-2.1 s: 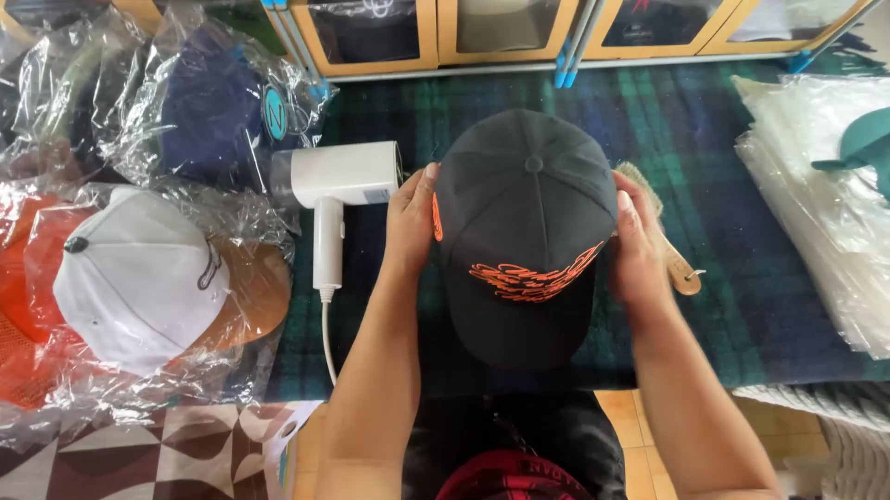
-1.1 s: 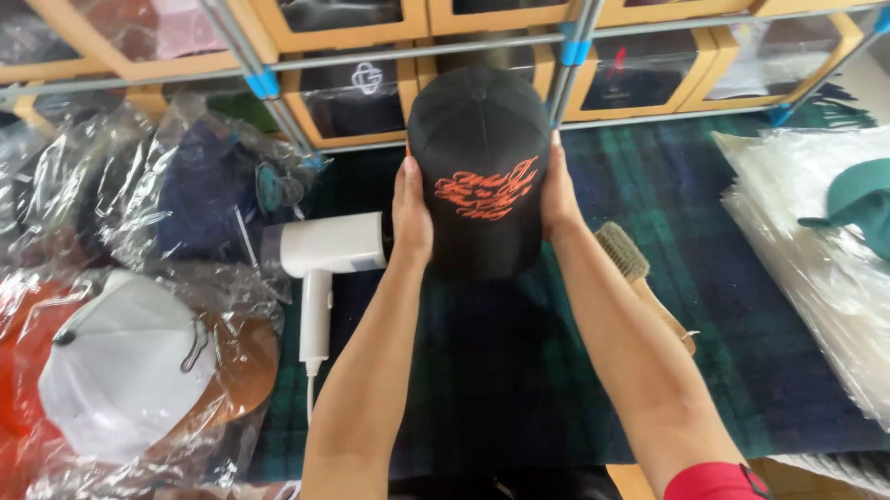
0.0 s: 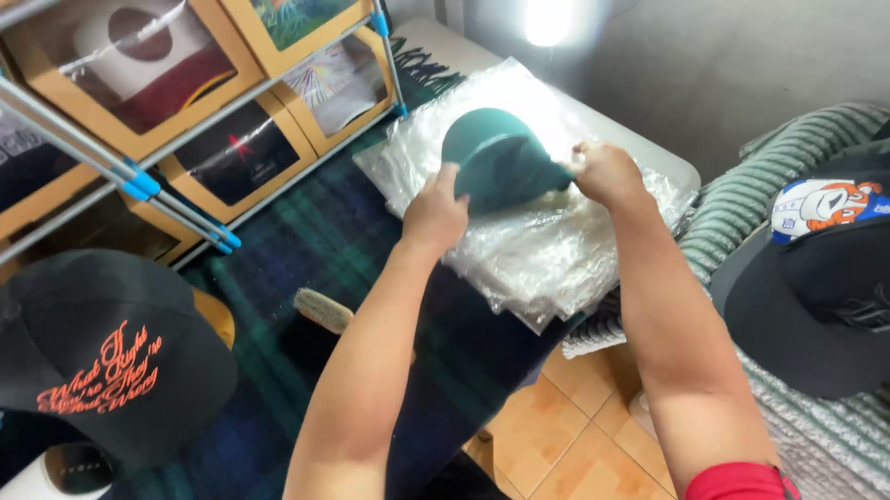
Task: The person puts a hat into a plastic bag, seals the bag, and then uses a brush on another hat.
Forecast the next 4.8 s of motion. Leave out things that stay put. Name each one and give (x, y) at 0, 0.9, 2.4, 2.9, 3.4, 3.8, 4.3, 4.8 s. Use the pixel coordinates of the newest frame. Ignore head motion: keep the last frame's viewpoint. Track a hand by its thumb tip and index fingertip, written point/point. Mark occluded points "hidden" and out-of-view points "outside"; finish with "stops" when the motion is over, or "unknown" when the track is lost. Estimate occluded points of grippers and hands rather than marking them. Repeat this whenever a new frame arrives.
clear plastic bag: hidden (674, 88) outside (279, 477) outside outside outside outside
teal cap: (501, 160) (489, 142) (310, 302) stops
left hand: (466, 197)/(455, 175) (443, 183)/(439, 183) outside outside outside outside outside outside
right hand: (565, 163)/(575, 154) (761, 52)/(742, 54) outside (337, 451)/(342, 448) outside outside (348, 422)/(358, 424) (339, 423)/(355, 430)

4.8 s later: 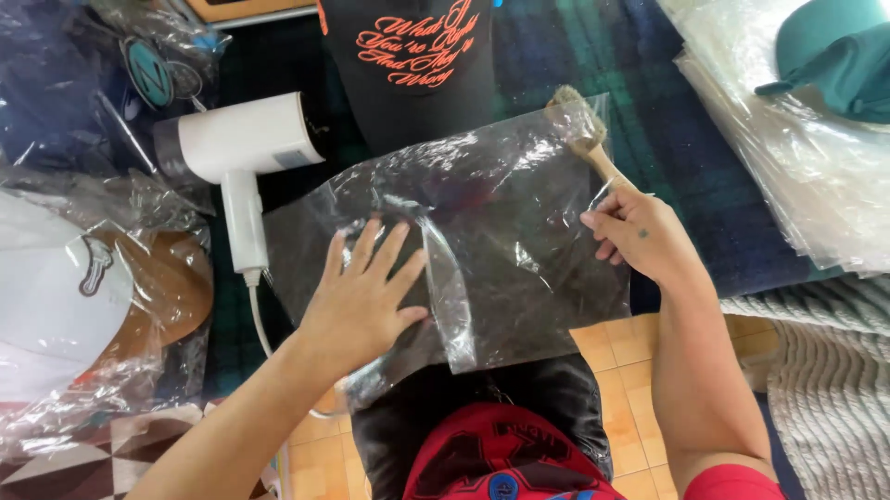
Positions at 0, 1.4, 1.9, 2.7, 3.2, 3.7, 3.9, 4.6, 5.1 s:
black cap with orange lettering: (414, 58) (414, 58) (414, 58) (411, 22) (414, 31) (405, 21) (403, 15) (446, 56) (441, 210)
clear plastic bag: (452, 250) (441, 273) (446, 240) (454, 234) (449, 242) (402, 249) stops
left hand: (426, 313)/(421, 252) (417, 300)/(389, 234) (378, 268)/(373, 218) (364, 246)/(387, 228) (365, 262)/(378, 205) (331, 126)/(342, 117) (342, 105)/(334, 78) (362, 132)/(344, 120) (382, 261)/(368, 224)
right hand: (585, 217)/(599, 231) (489, 241)/(494, 189) (510, 183)/(516, 155) (483, 83)/(486, 65) (485, 64)/(490, 36) (497, 26)/(492, 45) (489, 15)/(484, 23) outside outside

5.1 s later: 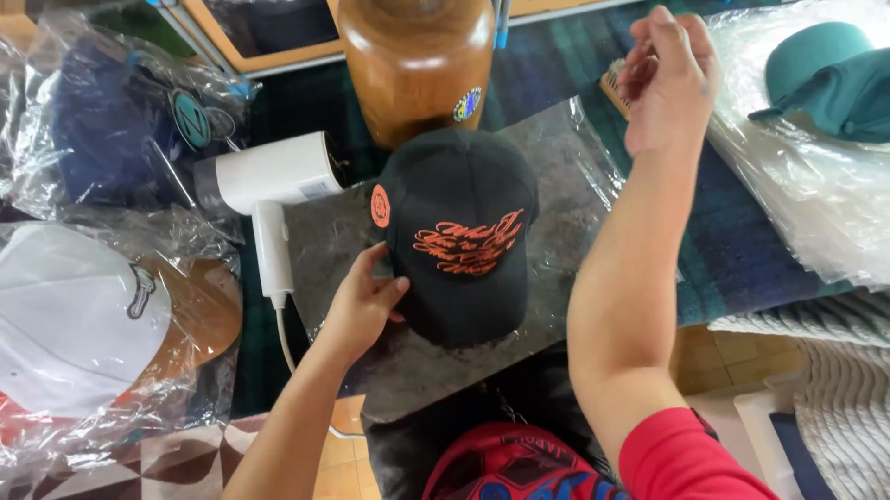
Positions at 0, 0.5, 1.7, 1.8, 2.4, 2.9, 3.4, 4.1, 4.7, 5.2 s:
black cap with orange lettering: (459, 233) (467, 235) (504, 266) (508, 266) (494, 232) (485, 244) (497, 253) (488, 261) (496, 223) (493, 230)
left hand: (405, 281)/(391, 247) (420, 239)/(372, 152) (409, 215)/(410, 221) (413, 216)/(413, 224) (416, 362)/(412, 359) (426, 180)/(392, 160) (400, 185)/(405, 193) (397, 195)/(402, 193) (434, 214)/(429, 186) (424, 215)/(422, 194)
right hand: (660, 15)/(641, 40) (518, 193)/(504, 131) (533, 150)/(531, 172) (538, 147)/(535, 173) (538, 164)/(536, 152) (530, 167)/(524, 159) (545, 145)/(543, 166) (497, 206)/(484, 187) (587, 112)/(503, 139) (564, 118)/(500, 133)

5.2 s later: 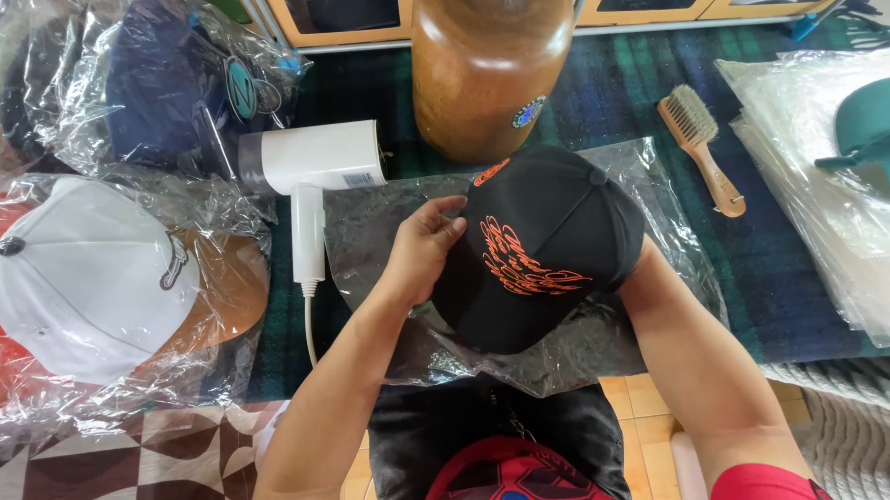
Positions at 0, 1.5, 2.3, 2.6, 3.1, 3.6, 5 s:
black cap with orange lettering: (535, 247) (779, 236) (879, 235) (825, 193) (732, 241) (646, 297) (459, 247)
clear plastic bag: (508, 275) (591, 260) (588, 266) (584, 268) (584, 268) (542, 265) (535, 247)
left hand: (464, 222)/(464, 200) (462, 289)/(468, 294) (638, 211)/(658, 218) (628, 211)/(646, 218) (681, 195)/(696, 204) (743, 243)/(750, 243) (815, 312)/(875, 300)
right hand: (637, 145)/(562, 151) (884, 233)/outside outside outside (814, 217)/(816, 192) (709, 300)/(705, 268) (504, 268)/(471, 262)

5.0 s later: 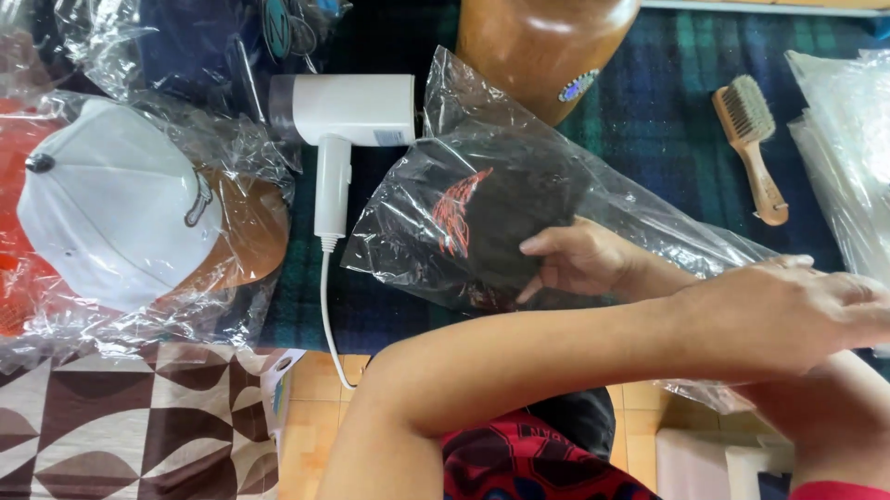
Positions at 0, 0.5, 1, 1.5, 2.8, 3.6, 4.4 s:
black cap with orange lettering: (480, 219) (482, 219) (506, 251) (502, 249) (527, 242) (545, 241) (543, 244)
clear plastic bag: (556, 229) (585, 242) (599, 258) (585, 259) (625, 255) (642, 248) (629, 253)
left hand: (846, 334)/outside (390, 204)/(387, 181) (411, 231)/(387, 186) (464, 141)/(465, 151) (679, 153)/(653, 114) (666, 128)/(652, 139) (651, 131)/(634, 140)
right hand: (524, 247)/(491, 237) (634, 282)/(597, 230) outside/(825, 293) (791, 382)/(766, 363) (801, 352)/(834, 288) (796, 341)/(803, 329) (803, 353)/(811, 344)

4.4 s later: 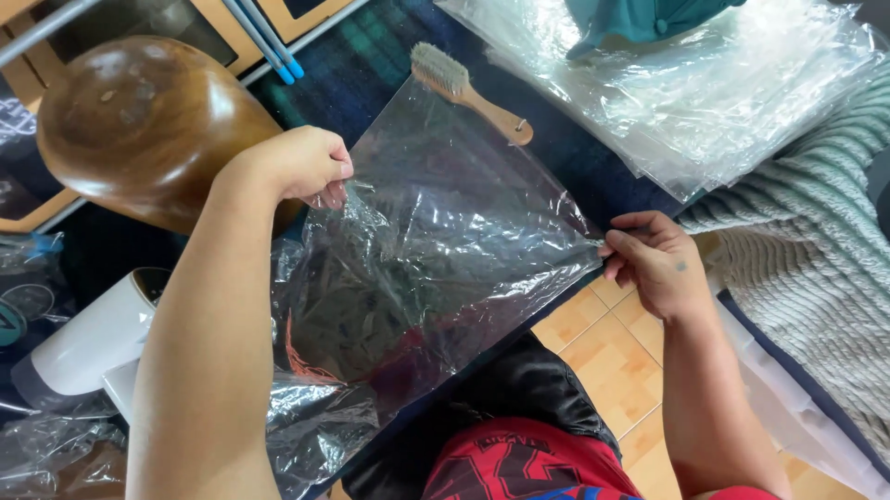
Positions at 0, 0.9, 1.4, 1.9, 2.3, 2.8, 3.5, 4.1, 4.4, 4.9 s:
black cap with orange lettering: (341, 322) (382, 320) (387, 311) (385, 310) (392, 310) (392, 305) (386, 308) (389, 317) (377, 302) (389, 291)
clear plastic bag: (417, 271) (436, 256) (437, 250) (436, 250) (449, 245) (454, 239) (439, 238) (439, 255) (423, 239) (425, 218)
left hand: (349, 168)/(349, 180) (433, 92)/(439, 99) (442, 79)/(453, 74) (437, 73)/(448, 66) (437, 67)/(442, 65) (442, 43)/(449, 39) (436, 52)/(438, 31) (454, 63)/(461, 59) (420, 47)/(424, 42) (337, 30)/(332, 19)
right hand: (611, 237)/(615, 221) (623, 242)/(616, 239) (603, 234)/(604, 222) (597, 236)/(596, 226) (635, 225)/(646, 217) (627, 224)/(662, 190) (612, 233)/(626, 214) (461, 86)/(482, 68) (530, 184)/(525, 203) (578, 136)/(567, 138)

